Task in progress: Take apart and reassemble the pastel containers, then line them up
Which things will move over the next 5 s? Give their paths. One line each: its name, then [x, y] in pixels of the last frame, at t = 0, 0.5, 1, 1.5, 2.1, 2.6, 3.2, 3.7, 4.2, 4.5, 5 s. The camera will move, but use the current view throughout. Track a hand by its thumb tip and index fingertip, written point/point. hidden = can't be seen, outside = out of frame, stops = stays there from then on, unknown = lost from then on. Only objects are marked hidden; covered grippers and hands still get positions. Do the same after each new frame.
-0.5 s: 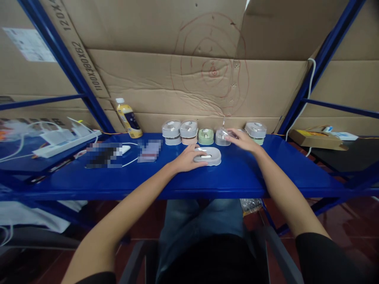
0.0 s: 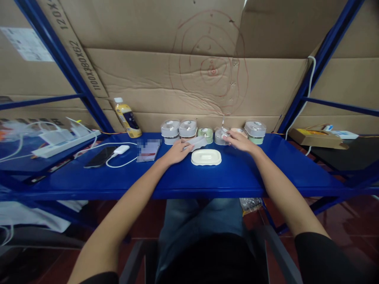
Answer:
grey container with clear lid: [206, 157] [210, 155] [209, 156] [208, 155] [207, 155] [236, 121] [235, 128] [239, 129] stops
green container with clear lid: [205, 135] [205, 135] [205, 135] [205, 135] [205, 135] [205, 135] [205, 135] [203, 138] [200, 152] [203, 154] [205, 153]
left hand: [194, 146]/[194, 150] [209, 161]/[208, 155] [206, 166]/[208, 149] [208, 168]/[202, 140] [207, 167]/[204, 142] [199, 149]/[195, 135] [200, 152]/[197, 140] [199, 151]/[198, 142] [203, 166]/[199, 134] [202, 170]/[202, 138] [204, 156]/[205, 153]
right hand: [222, 137]/[223, 137] [224, 133]/[223, 132] [221, 136]/[220, 134] [209, 163]/[206, 146] [212, 168]/[205, 145] [233, 127]/[245, 119] [231, 128]/[244, 123] [199, 148]/[203, 136] [201, 162]/[200, 144] [204, 162]/[198, 141] [223, 136]/[223, 131]

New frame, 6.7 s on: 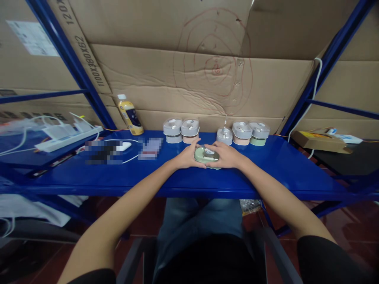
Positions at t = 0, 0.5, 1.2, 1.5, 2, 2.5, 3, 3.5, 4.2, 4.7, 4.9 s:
green container with clear lid: [207, 156] [205, 155] [207, 151] [210, 148] [222, 127] [223, 129] stops
grey container with clear lid: [190, 128] [190, 128] [190, 128] [190, 128] [190, 128] [190, 127] [192, 127] [210, 152] [208, 157] [206, 159] [206, 154]
left hand: [207, 168]/[205, 139] [206, 169]/[204, 140] [202, 158]/[199, 137] [201, 153]/[198, 139] [198, 148]/[195, 137] [199, 142]/[199, 128] [199, 133]/[197, 123] [205, 164]/[214, 150] [205, 166]/[208, 159] [195, 148]/[194, 146] [202, 159]/[204, 152]
right hand: [206, 166]/[204, 146] [206, 166]/[202, 146] [211, 163]/[208, 142] [213, 159]/[212, 139] [220, 135]/[229, 124] [216, 131]/[227, 124] [223, 127]/[228, 126] [213, 159]/[211, 136] [221, 134]/[222, 135] stops

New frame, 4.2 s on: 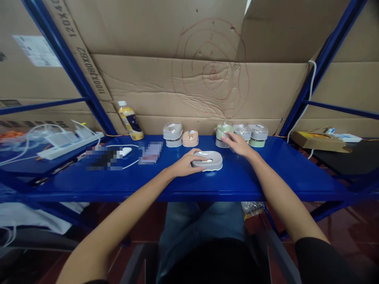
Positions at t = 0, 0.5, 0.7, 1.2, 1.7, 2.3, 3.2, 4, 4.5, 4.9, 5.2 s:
grey container with clear lid: [207, 160] [205, 162] [206, 157] [206, 158] [204, 158] [203, 149] [207, 139] stops
peach container with clear lid: [190, 138] [190, 138] [190, 138] [190, 138] [190, 138] [190, 138] [192, 154] [209, 161] [197, 146] [188, 150] [209, 160]
left hand: [205, 169]/[208, 162] [195, 152]/[193, 149] [202, 162]/[203, 155] [207, 170]/[200, 143] [207, 172]/[201, 145] [201, 158]/[201, 147] [196, 163]/[191, 149] [200, 172]/[206, 159] [190, 156]/[192, 150] [185, 159]/[185, 153] [202, 169]/[207, 160]
right hand: [220, 137]/[221, 138] [220, 136]/[220, 140] [220, 136]/[221, 140] [205, 165]/[205, 147] [201, 169]/[199, 149] [216, 145]/[217, 139] [216, 142]/[217, 142] [217, 143]/[220, 135] [224, 133]/[223, 135] [225, 132]/[222, 137] [225, 132]/[222, 132]

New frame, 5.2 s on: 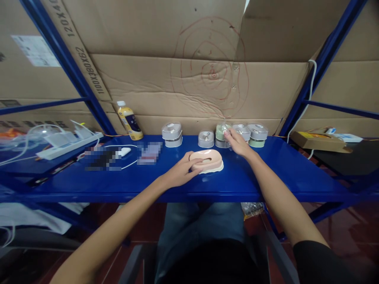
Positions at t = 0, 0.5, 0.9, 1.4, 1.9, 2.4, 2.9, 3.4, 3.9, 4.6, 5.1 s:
peach container with clear lid: [207, 161] [209, 159] [208, 159] [208, 158] [206, 159] [201, 160] [189, 149] [192, 139] stops
grey container with clear lid: [172, 131] [172, 131] [172, 131] [172, 131] [172, 131] [172, 131] [172, 131] [172, 131] [175, 131] [205, 159] [205, 160]
left hand: [201, 169]/[206, 160] [208, 172]/[200, 145] [208, 170]/[199, 145] [208, 169]/[200, 148] [207, 171]/[200, 150] [200, 174]/[199, 152] [192, 156]/[188, 148] [192, 140]/[189, 134] [180, 133]/[171, 125] [202, 173]/[204, 145] [200, 163]/[204, 160]
right hand: [224, 132]/[222, 132] [210, 167]/[204, 147] [209, 170]/[202, 149] [208, 169]/[203, 149] [208, 171]/[202, 151] [203, 173]/[199, 147] [206, 151]/[208, 137] [207, 146]/[208, 140] [210, 145]/[209, 141] [206, 167]/[201, 146] [221, 139]/[222, 134]

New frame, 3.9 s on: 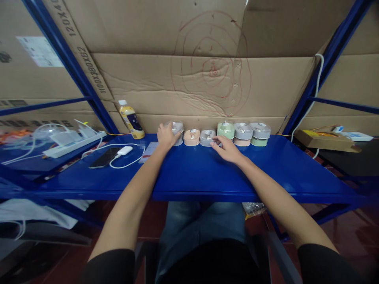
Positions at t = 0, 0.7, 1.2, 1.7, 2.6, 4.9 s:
grey container with clear lid: [176, 129] [205, 158] [205, 159] [205, 162] [205, 159] [208, 130]
grey container with clear lid: [178, 141] [178, 141] [178, 141] [178, 141] [178, 141] [167, 135]
left hand: [181, 132]/[173, 123] [203, 172]/[205, 144] [201, 162]/[205, 159] [190, 150]/[192, 151] [204, 172]/[200, 143] [175, 137]/[167, 132]
right hand: [211, 144]/[210, 140] [207, 167]/[202, 144] [223, 137]/[223, 133] [225, 133]/[222, 134] [206, 168]/[200, 150] unknown

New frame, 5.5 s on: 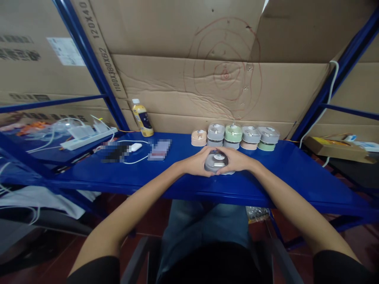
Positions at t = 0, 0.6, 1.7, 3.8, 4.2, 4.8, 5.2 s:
grey container with clear lid: [250, 134] [250, 134] [250, 134] [239, 134] [230, 133] stops
green container with clear lid: [233, 133] [233, 133] [233, 133] [222, 133] [213, 132] stops
grey container with clear lid: [215, 143] [215, 143] [215, 143] [204, 144] [196, 143] stops
peach container with clear lid: [199, 138] [199, 138] [199, 138] [189, 143] [181, 141] stops
grey container with clear lid: [216, 132] [216, 132] [216, 132] [204, 132] [196, 131] stops
grey container with clear lid: [216, 162] [217, 160] [216, 161] [188, 131] [181, 130] [183, 130] [179, 130]
grey container with clear lid: [232, 145] [232, 145] [232, 145] [220, 145] [212, 144] stops
peach container with clear lid: [249, 146] hidden hidden [238, 145] [229, 145] stops
grey container with clear lid: [269, 135] [269, 135] [269, 135] [256, 135] [248, 134] [247, 133] [254, 131]
green container with clear lid: [266, 147] [266, 147] [266, 147] [254, 147] [246, 146] [246, 142] [246, 142]
left hand: [214, 175]/[221, 151] [212, 167]/[218, 161] [212, 169]/[215, 153] [187, 127]/[181, 126] [178, 127]/[172, 126] [178, 125]/[177, 124] [208, 142]/[204, 149]
right hand: [217, 175]/[209, 149] [232, 147]/[234, 141] [228, 149]/[229, 140] [267, 130]/[257, 134] unknown

